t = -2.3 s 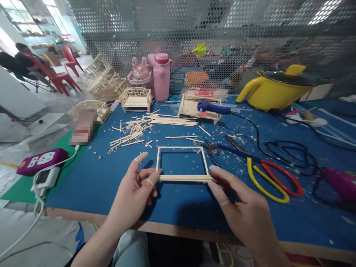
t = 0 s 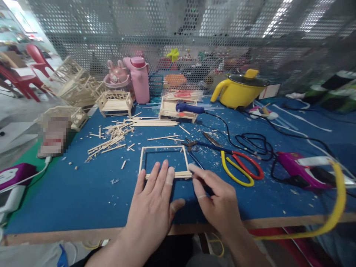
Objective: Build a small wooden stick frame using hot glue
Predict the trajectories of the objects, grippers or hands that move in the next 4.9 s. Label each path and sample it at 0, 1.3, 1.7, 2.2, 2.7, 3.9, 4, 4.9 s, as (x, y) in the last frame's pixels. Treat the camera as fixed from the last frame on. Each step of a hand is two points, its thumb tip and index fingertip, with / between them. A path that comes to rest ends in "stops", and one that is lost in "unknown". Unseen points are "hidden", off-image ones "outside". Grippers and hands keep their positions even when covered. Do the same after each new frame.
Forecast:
long wooden stick: hidden hidden hidden hidden hidden (162, 124) (164, 124) (183, 144)
left hand: (181, 197)/(175, 170) (141, 184)/(145, 180) (124, 178)/(117, 158) (143, 175)/(131, 159) (145, 172)/(133, 159) (156, 126)/(154, 120) (157, 127)/(155, 121) (178, 144)/(186, 142)
right hand: (197, 179)/(188, 166) (188, 179)/(180, 175) (186, 179)/(193, 156) (186, 169)/(188, 188) (185, 171)/(187, 186) (210, 177)/(202, 169) (208, 177)/(200, 169) (214, 162)/(208, 149)

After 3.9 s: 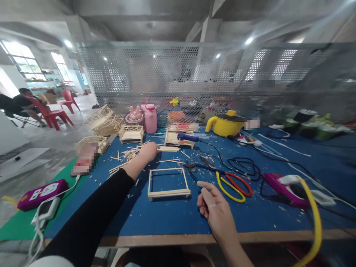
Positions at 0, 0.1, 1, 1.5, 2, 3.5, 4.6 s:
long wooden stick: (166, 150) (167, 149) (182, 162) (188, 179) (177, 182) (172, 189) (173, 190)
left hand: (161, 151)/(160, 146) (162, 152)/(161, 147) (178, 162)/(184, 161) (157, 180)/(159, 174) (145, 183)/(146, 182) (150, 195)/(148, 186) (149, 193)/(149, 191)
right hand: (201, 186)/(197, 184) (200, 187)/(197, 184) (202, 174)/(198, 165) (220, 189)/(217, 188) (213, 189)/(213, 171) (194, 187)/(188, 187) (192, 188)/(190, 192)

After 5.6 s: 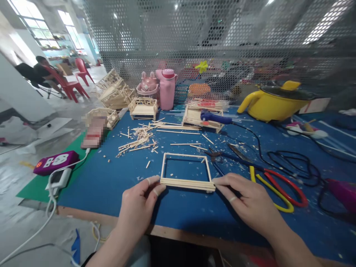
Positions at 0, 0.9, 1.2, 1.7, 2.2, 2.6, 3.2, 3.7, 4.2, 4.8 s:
long wooden stick: (190, 181) (191, 182) (190, 181) (188, 189) (187, 154) (211, 144) (246, 181) (212, 148) (214, 152) (220, 159)
blue-handled cutting pliers: (222, 161) (222, 161) (222, 161) (222, 161) (222, 161) (264, 139) (271, 158) (253, 167) (237, 170) (238, 169)
left hand: (161, 185)/(160, 178) (165, 185)/(161, 182) (158, 186)/(150, 168) (210, 192)/(206, 200) (199, 154)/(186, 170) (224, 143)/(221, 157) (279, 187)/(258, 204) (234, 140)/(228, 159) (233, 150)/(227, 169) (253, 172)/(237, 173)
right hand: (218, 186)/(212, 187) (216, 186)/(212, 188) (221, 184)/(216, 188) (222, 196)/(213, 193) (231, 181)/(239, 187) (306, 150)/(298, 174) (336, 219)/(276, 174) (267, 192)/(258, 142) (258, 201)/(241, 153) (261, 202)/(241, 156)

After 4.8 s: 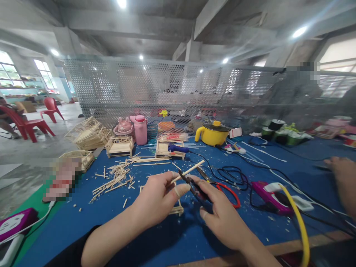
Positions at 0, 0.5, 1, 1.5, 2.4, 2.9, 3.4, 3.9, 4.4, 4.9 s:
rectangular wooden stick frame: (169, 204) (169, 204) (169, 204) (169, 204) (152, 196) (156, 193) (156, 194) (156, 216) (155, 201) (153, 190)
long wooden stick: (172, 182) (172, 185) (161, 187) (156, 192) (158, 208) (159, 208) (160, 207) (158, 211) (159, 208) (160, 208)
blue-handled cutting pliers: (194, 187) (196, 197) (202, 187) (191, 184) stops
left hand: (187, 186)/(184, 190) (185, 181)/(175, 198) (179, 179)/(173, 191) (158, 191)/(168, 179) (138, 215)/(141, 207) (139, 216)/(141, 212) (139, 214)/(138, 212) (138, 213)/(138, 211) (139, 214)/(138, 212) (139, 213)/(137, 209)
right hand: (205, 208)/(187, 177) (204, 212)/(187, 182) (207, 207)/(187, 183) (185, 189)/(191, 173) (179, 204)/(175, 208) (183, 210)/(178, 200) (181, 209)/(178, 205) stops

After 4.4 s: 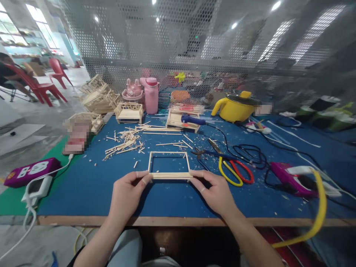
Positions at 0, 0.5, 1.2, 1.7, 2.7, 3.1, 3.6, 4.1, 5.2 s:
rectangular wooden stick frame: (169, 166) (168, 157) (170, 158) (172, 167) (166, 163) (166, 164) (165, 160) stops
left hand: (150, 175)/(149, 174) (150, 175)/(148, 171) (151, 177)/(149, 176) (166, 186)/(178, 171) (188, 191)/(181, 169) (180, 187)/(180, 169) (145, 177)/(145, 164) (150, 177)/(152, 171) (149, 176)/(148, 171)

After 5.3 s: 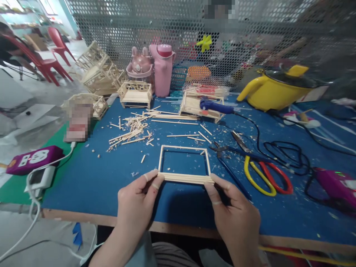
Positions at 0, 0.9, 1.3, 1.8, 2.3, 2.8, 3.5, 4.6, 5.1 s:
long wooden stick: (185, 175) (186, 177) (187, 177) (187, 177) (186, 176) (186, 175) (185, 178) (199, 177) (198, 177)
left hand: (159, 177)/(158, 171) (162, 179)/(161, 175) (162, 179)/(160, 174) (163, 179)/(161, 174) (162, 177)/(159, 172) (162, 178)/(164, 173) (162, 179)/(166, 183) (196, 198)/(197, 174) (195, 197)/(196, 174)
right hand: (209, 183)/(212, 176) (213, 183)/(211, 178) (212, 184)/(211, 180) (212, 182)/(216, 169) (211, 183)/(210, 175) (212, 183)/(211, 176) (214, 187)/(192, 171) (242, 190)/(233, 168) (213, 186)/(205, 173)

